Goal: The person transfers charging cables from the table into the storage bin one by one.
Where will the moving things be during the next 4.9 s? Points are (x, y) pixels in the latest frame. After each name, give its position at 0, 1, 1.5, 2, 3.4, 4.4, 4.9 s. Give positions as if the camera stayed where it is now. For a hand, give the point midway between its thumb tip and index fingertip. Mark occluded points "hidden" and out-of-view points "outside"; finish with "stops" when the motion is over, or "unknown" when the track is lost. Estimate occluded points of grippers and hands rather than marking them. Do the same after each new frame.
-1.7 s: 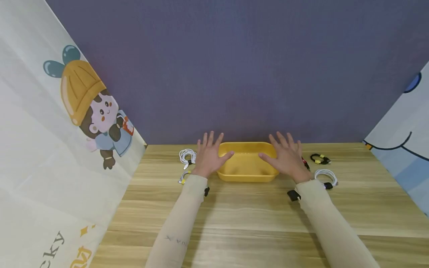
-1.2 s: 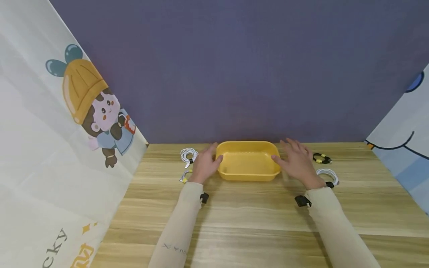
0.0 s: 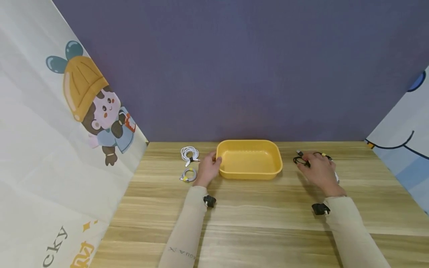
small black cable with red tag: (302, 159) (302, 159) (301, 159) (299, 160) (295, 146) (291, 148) (289, 145)
right hand: (303, 161) (304, 164) (301, 164) (301, 166) (298, 152) (296, 152) (294, 151)

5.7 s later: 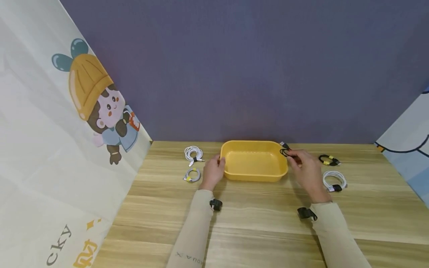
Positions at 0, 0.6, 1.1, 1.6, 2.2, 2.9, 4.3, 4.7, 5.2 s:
small black cable with red tag: (286, 150) (279, 153) (275, 155) (272, 156) (270, 157) (268, 160) (267, 163) stops
right hand: (292, 156) (285, 159) (281, 161) (278, 161) (276, 162) (273, 164) (271, 167) (271, 169) (270, 170)

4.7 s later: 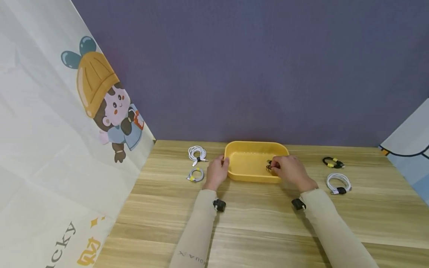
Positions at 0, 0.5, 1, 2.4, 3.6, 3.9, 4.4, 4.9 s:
right hand: (275, 170) (274, 171) (274, 174) (275, 174) (276, 166) (277, 163) (279, 162) (283, 161)

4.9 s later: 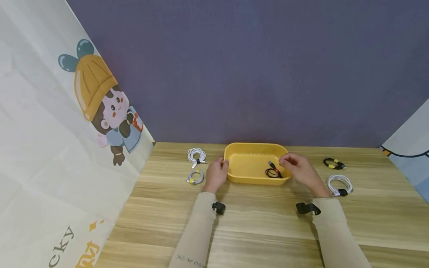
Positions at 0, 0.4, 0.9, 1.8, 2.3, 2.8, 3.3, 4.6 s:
right hand: (283, 162) (294, 158) (314, 157) (344, 170) (350, 180) (353, 185) (352, 185) (348, 181)

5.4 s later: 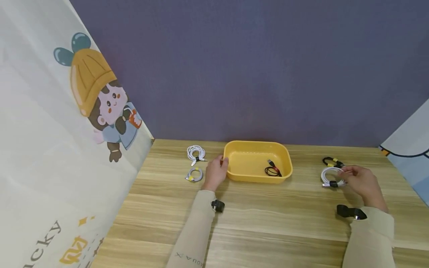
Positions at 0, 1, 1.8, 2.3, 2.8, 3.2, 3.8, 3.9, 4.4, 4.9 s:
white coiled cable with black strap: (332, 177) (332, 173) (331, 170) (328, 174) (325, 172) (323, 172) (319, 169) (319, 168) (315, 167) (313, 166)
right hand: (345, 174) (345, 168) (343, 165) (341, 171) (338, 169) (336, 167) (332, 166) (332, 165) (328, 164) (327, 162)

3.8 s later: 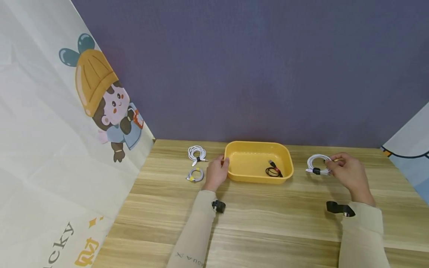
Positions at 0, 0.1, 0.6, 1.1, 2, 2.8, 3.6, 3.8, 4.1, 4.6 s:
white coiled cable with black strap: (319, 165) (319, 164) (315, 162) (313, 161) (307, 160) (301, 160) (293, 162) (292, 161) (289, 162) (287, 162)
right hand: (331, 161) (331, 161) (328, 159) (326, 157) (319, 156) (312, 156) (304, 157) (303, 157) (300, 157) (298, 158)

